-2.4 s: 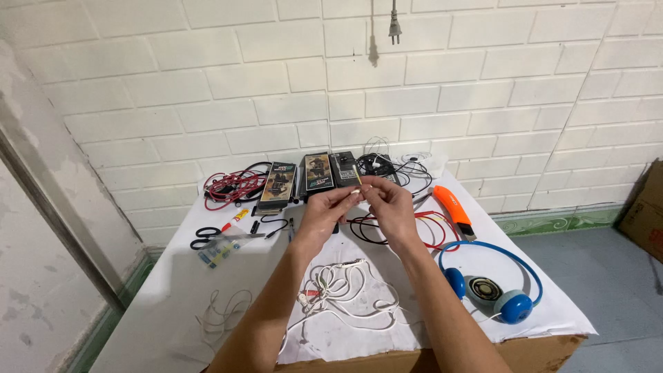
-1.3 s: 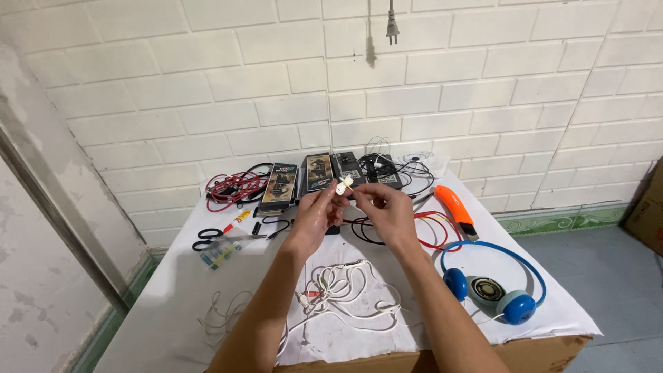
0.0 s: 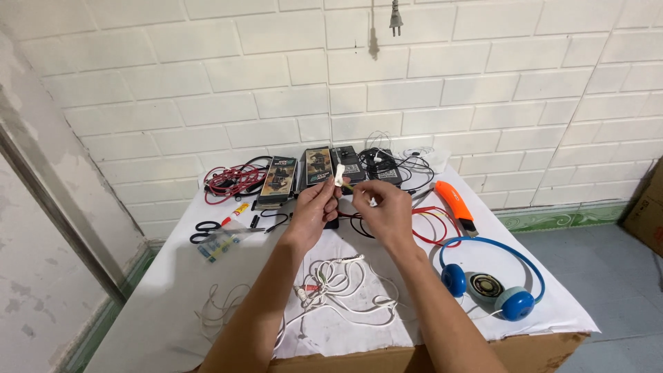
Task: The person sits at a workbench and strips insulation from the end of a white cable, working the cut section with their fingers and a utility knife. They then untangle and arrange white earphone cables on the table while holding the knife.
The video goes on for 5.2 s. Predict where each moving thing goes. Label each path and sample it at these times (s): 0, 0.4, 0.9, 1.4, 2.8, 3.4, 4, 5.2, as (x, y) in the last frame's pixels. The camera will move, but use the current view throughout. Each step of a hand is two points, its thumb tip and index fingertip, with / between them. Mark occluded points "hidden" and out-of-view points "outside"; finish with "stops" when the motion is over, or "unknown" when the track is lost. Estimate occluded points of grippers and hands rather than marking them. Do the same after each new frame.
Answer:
left hand: (332, 175)/(342, 191) (335, 177)/(340, 193) (335, 179)/(337, 194) (336, 183)/(338, 196) (333, 183)/(335, 196) (335, 184)/(336, 202) (332, 183)/(333, 199) (338, 188)/(340, 202)

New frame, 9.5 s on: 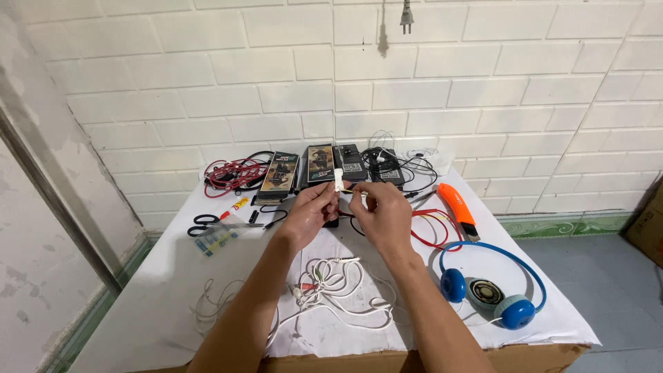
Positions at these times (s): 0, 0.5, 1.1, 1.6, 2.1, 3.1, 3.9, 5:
wooden cotton swab: (355, 193) (355, 189) (365, 182) (365, 185) (367, 181) (361, 187) (369, 180) (370, 180)
right hand: (359, 193)/(356, 190) (355, 195)/(351, 190) (361, 183)/(365, 187) (355, 185)/(356, 188) (363, 179)/(360, 187) (356, 185)/(357, 201) (366, 177)/(362, 184) (365, 176)/(363, 195)

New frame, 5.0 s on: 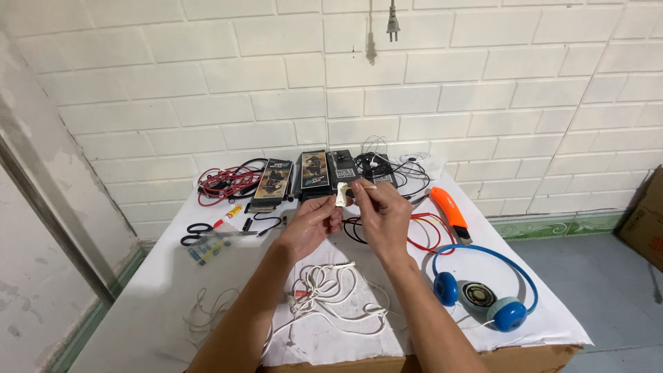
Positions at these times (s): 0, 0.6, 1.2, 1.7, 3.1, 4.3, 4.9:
white earbud: (341, 194) (341, 195) (346, 199) (347, 200) (332, 180) (333, 185) (345, 194)
wooden cotton swab: (362, 188) (362, 187) (366, 187) (363, 188) (375, 180) (361, 180) (360, 185)
left hand: (338, 194)/(335, 210) (337, 194)/(334, 210) (343, 199)/(338, 214) (343, 199)/(338, 216) (328, 181)/(336, 194) (331, 188)/(335, 199) (342, 196)/(342, 210)
right hand: (356, 184)/(355, 203) (358, 184)/(358, 206) (362, 180)/(358, 198) (362, 183)/(356, 194) (366, 185)/(365, 172) (356, 184)/(360, 173) (357, 188)/(352, 176)

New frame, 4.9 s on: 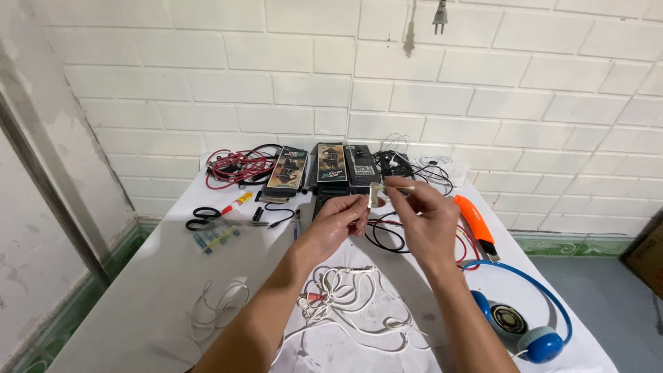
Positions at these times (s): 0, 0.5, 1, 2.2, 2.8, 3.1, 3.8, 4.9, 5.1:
right hand: (391, 191)/(388, 178) (394, 195)/(391, 183) (390, 197)/(388, 185) (391, 194)/(391, 184) (386, 198)/(384, 187) (390, 199)/(389, 190) (384, 200)/(381, 192) (395, 198)/(391, 187) (396, 197)/(392, 188)

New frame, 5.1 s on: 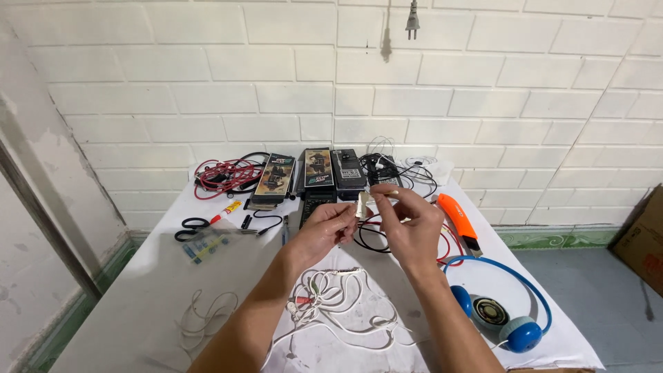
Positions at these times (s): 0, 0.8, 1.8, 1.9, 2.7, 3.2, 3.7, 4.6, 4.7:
white earbud: (363, 204) (360, 203) (362, 204) (360, 202) (358, 201) (356, 198) (353, 197) (313, 165) (314, 172)
wooden cotton swab: (383, 193) (384, 192) (379, 198) (378, 200) (378, 198) (379, 197) (377, 198) (526, 225) (490, 233)
left hand: (358, 206)/(351, 224) (355, 204)/(348, 221) (358, 204)/(350, 223) (356, 204)/(351, 222) (356, 203)/(351, 219) (354, 202)/(350, 219) (354, 201)/(348, 217) (313, 175)/(326, 169) (313, 180)/(323, 175)
right hand: (379, 197)/(374, 189) (380, 197)/(377, 190) (372, 203)/(370, 192) (371, 203)/(372, 195) (375, 203)/(371, 192) (373, 201)/(372, 192) (372, 200)/(370, 193) (521, 243)/(516, 231) (504, 252)/(493, 239)

